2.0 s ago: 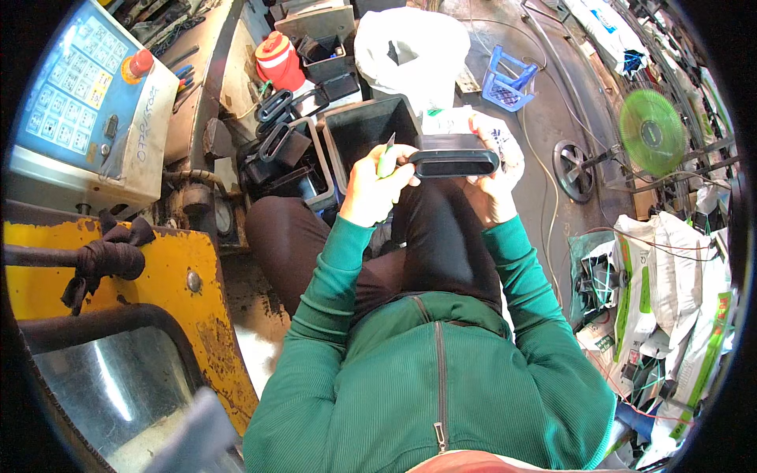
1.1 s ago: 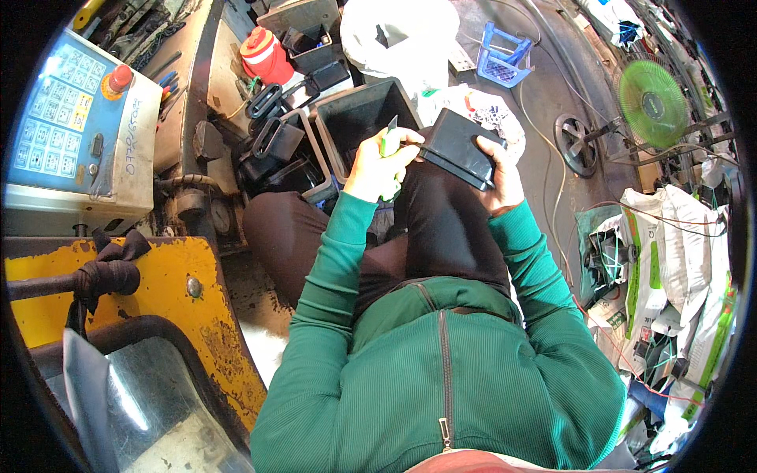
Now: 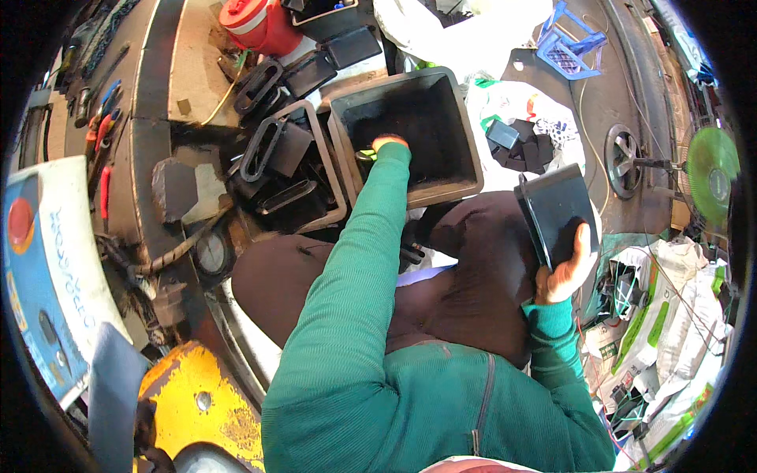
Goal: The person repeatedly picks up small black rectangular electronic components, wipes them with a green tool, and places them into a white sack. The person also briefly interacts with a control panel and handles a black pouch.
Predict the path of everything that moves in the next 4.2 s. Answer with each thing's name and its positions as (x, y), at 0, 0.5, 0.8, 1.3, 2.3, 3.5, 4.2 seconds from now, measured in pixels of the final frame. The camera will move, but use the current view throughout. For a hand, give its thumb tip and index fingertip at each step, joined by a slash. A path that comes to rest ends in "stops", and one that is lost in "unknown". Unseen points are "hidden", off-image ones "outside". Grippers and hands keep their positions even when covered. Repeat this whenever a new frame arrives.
green utility knife: (368, 154) (363, 154) (385, 160) (382, 140) (308, 264) (389, 315) (348, 278)
black flanged plastic sleeve: (558, 215) (559, 217) (558, 215) (552, 202) (516, 265) (490, 283) hidden
black rectangular plastic case: hidden hidden hidden hidden (341, 291) (428, 369) (413, 378)
left hand: (398, 145)/(394, 145) (410, 166)/(397, 156) (416, 164)/(412, 163) (405, 140)/(399, 138) (304, 221)/(273, 237) (417, 300)/(415, 268) (339, 243)/(352, 202)
right hand: (582, 227)/(582, 205) (585, 229)/(586, 204) (584, 226)/(586, 201) (569, 210)/(575, 190) (562, 299)/(575, 229) (551, 318)/(564, 293) (424, 371)/(412, 316)

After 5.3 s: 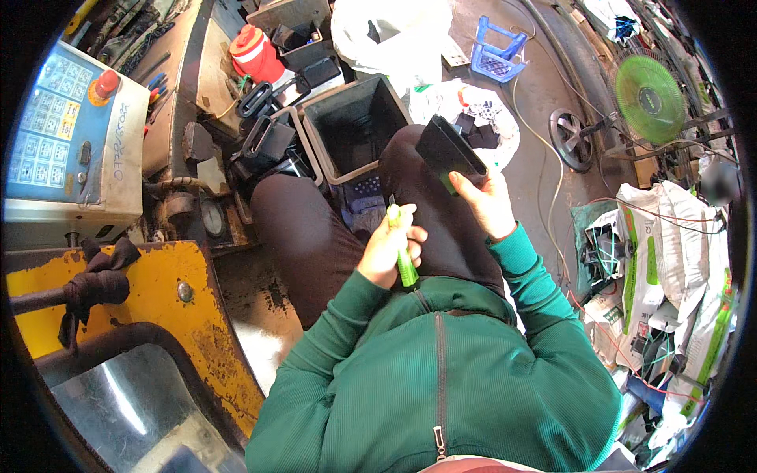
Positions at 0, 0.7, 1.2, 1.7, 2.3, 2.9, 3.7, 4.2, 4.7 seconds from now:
green utility knife: (401, 251) (425, 183) (342, 129) (398, 78) (381, 106) (397, 85) (246, 109) (246, 73) (259, 101)
white sack with red and green print: (470, 124) (470, 124) (470, 124) (462, 141) (467, 146) (483, 132) (481, 117) stops
black flanged plastic sleeve: (253, 99) (253, 99) (253, 99) (253, 99) (253, 99) (253, 99) (262, 93) (265, 69) (262, 87)
left hand: (406, 217)/(413, 209) (438, 183)/(426, 174) (345, 130)/(340, 143) (407, 96)/(407, 101) (424, 99)/(421, 99) (436, 74)/(432, 71) (257, 99)/(253, 97) (251, 78)/(243, 75) (269, 101)/(265, 100)
right hand: (452, 179)/(456, 154) (442, 183)/(449, 144) (464, 160)/(468, 146) (493, 168)/(506, 177) (493, 183)/(494, 182) (530, 183)/(532, 186) (371, 84)/(355, 70) (328, 74)/(324, 69) (348, 80)/(350, 71)

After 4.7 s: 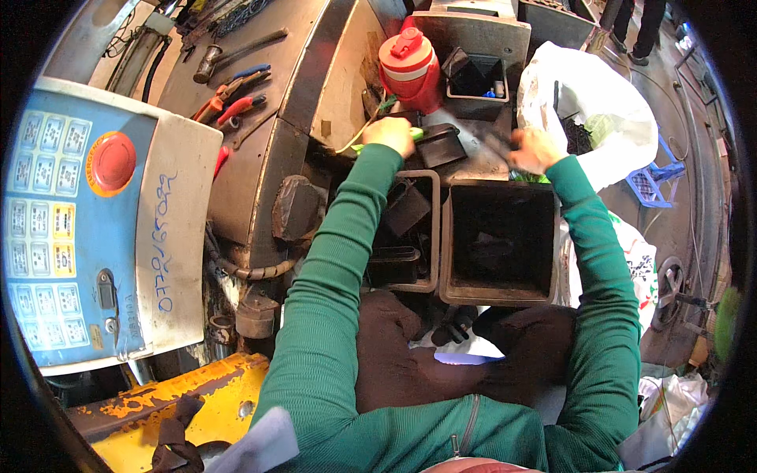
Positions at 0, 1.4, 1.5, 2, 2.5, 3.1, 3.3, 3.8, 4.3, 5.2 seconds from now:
green utility knife: (396, 138) (488, 177) (491, 186) (548, 338) (549, 319) (544, 309) (519, 304) (564, 304) (545, 298) (517, 292)
black flanged plastic sleeve: (406, 121) (482, 213) (492, 234) hidden hidden hidden hidden hidden hidden hidden
black flanged plastic sleeve: hidden (465, 214) (479, 240) hidden hidden hidden hidden hidden hidden hidden
black flanged plastic sleeve: (440, 145) (534, 214) (534, 225) hidden hidden hidden hidden hidden hidden hidden
yellow sliding machine door with window: (172, 420) (172, 420) (172, 420) (172, 420) (109, 370) (139, 472) outside outside hidden hidden
left hand: (408, 145)/(403, 138) (479, 197)/(479, 176) (488, 203)/(490, 186) (195, 425)/(194, 400) unknown
right hand: (511, 165)/(517, 150) (523, 248)/(538, 201) (531, 248)/(546, 200) (519, 352)/(518, 323) (534, 325)/(527, 303) (538, 315)/(514, 293) (515, 313)/(490, 289) (564, 306)/(542, 276) (534, 304)/(516, 282) (491, 305)/(481, 286)

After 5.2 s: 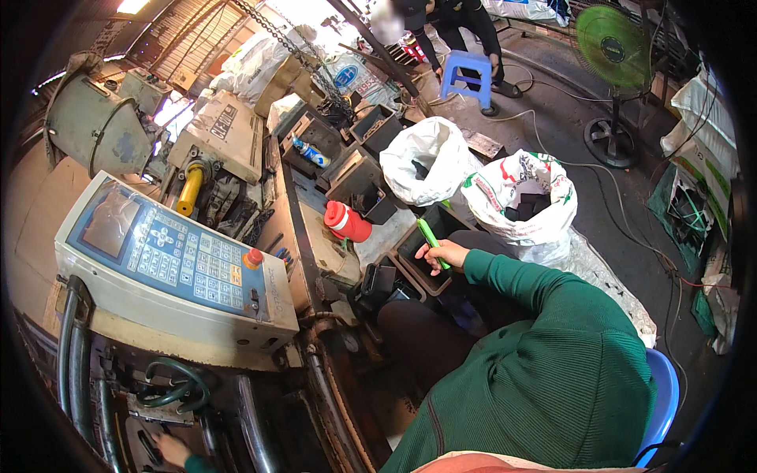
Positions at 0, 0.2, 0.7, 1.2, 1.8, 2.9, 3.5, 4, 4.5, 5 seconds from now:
green utility knife: (432, 242) (436, 242) (437, 242) (445, 237) (637, 295) (468, 217) (469, 250) (427, 287) (435, 316) (440, 318)
yellow sliding machine door with window: hidden hidden hidden hidden outside (191, 341) (222, 363) (236, 374) stops
black rectangular plastic case: hidden hidden hidden hidden hidden hidden (481, 330) (482, 307) (482, 287) (482, 270)
black flanged plastic sleeve: (150, 447) hidden hidden hidden hidden (472, 316) (472, 316) (451, 302) (466, 326) (464, 306)
left hand: (164, 436)/(162, 436) (145, 424)/(146, 428) (301, 366)/(297, 358) unknown
right hand: (426, 257)/(417, 257) (431, 255)/(423, 255) (427, 253)/(418, 254) (433, 261)/(425, 255) (610, 375)/(602, 397) (456, 244)/(454, 244) (461, 271)/(453, 274) (448, 311)/(441, 290) (478, 342)/(453, 313) (473, 283)/(464, 274)

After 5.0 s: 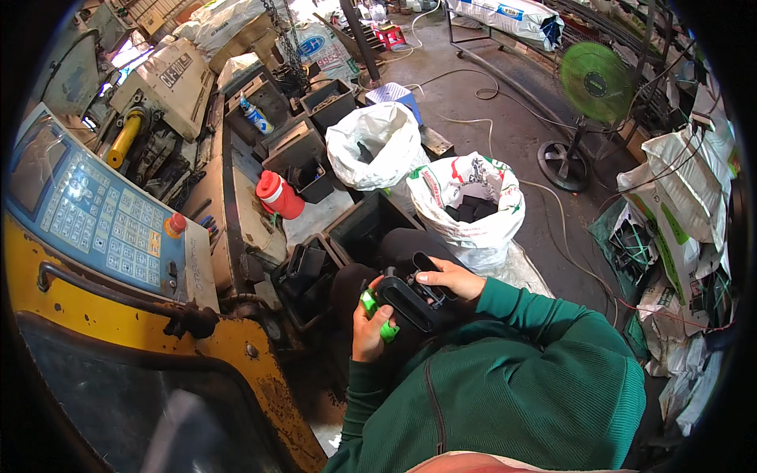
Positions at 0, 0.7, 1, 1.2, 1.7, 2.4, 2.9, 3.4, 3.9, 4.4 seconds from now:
green utility knife: (377, 315) (381, 305) (379, 308) (363, 309) (390, 320) (374, 292) (384, 267) (389, 278) (393, 275) (346, 253)
black rectangular plastic case: (427, 267) (423, 249) (426, 243) (423, 257) (429, 277) (441, 238) (415, 252) (399, 249) (400, 249) (403, 263)
black flanged plastic sleeve: (405, 304) (420, 293) (416, 296) (406, 297) (428, 320) (409, 318) stops
left hand: (389, 303)/(383, 283) (404, 297)/(393, 313) (402, 301)/(390, 314) (383, 304)/(371, 309) (420, 335)/(414, 300) (397, 293)/(381, 280) (383, 260)/(386, 251) (400, 277)/(386, 269) (406, 270)/(393, 267) (354, 251)/(343, 254)
right hand: (419, 281)/(406, 269) (422, 252)/(416, 245) (422, 254)/(428, 230) (416, 259)/(407, 252) (417, 288)/(427, 270) (451, 209)/(423, 225) (433, 219)/(403, 235) (408, 233)/(404, 234) (407, 234)/(405, 243) (407, 247)/(407, 258)

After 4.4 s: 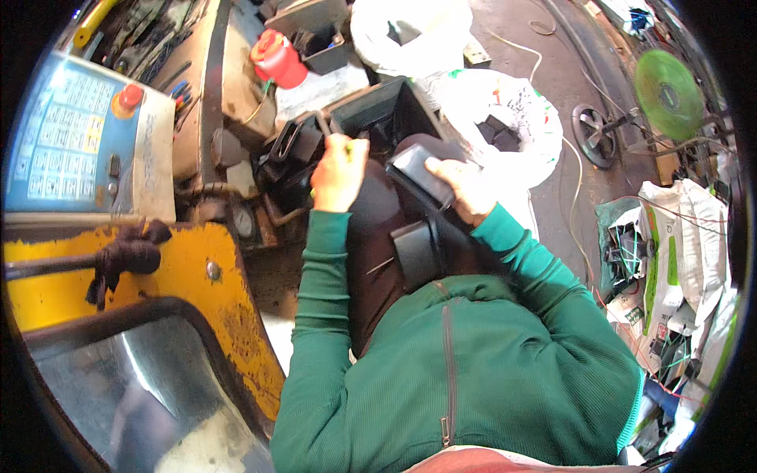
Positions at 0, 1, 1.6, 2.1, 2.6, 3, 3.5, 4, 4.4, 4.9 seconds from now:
green utility knife: (352, 147) (447, 212) (437, 181) (393, 176) (375, 174) (358, 4) (429, 205) (425, 197) (377, 153) (429, 212)
black flanged plastic sleeve: (418, 252) (463, 181) (464, 164) (474, 168) (491, 158) (479, 153) (474, 167) (473, 167) (468, 177) (468, 169)
thin black plastic sprue: (381, 265) (435, 163) (433, 166) (431, 168) (432, 158) outside hidden hidden hidden hidden
left hand: (364, 147)/(348, 147) (457, 216)/(447, 177) (458, 191)/(448, 151) (402, 177)/(396, 174) (402, 156)/(403, 159) (365, 8)/outside (444, 210)/(432, 191) (449, 201)/(441, 191) (427, 146)/(419, 142) (447, 217)/(440, 208)
right hand: (433, 160)/(429, 173) (461, 211)/(471, 140) (460, 194)/(465, 150) (485, 162)/(469, 155) (513, 157)/(484, 152) (492, 155)/(478, 148) (490, 164)/(476, 158) (484, 169)/(477, 165) (485, 165)/(478, 155) (487, 165)/(481, 155)

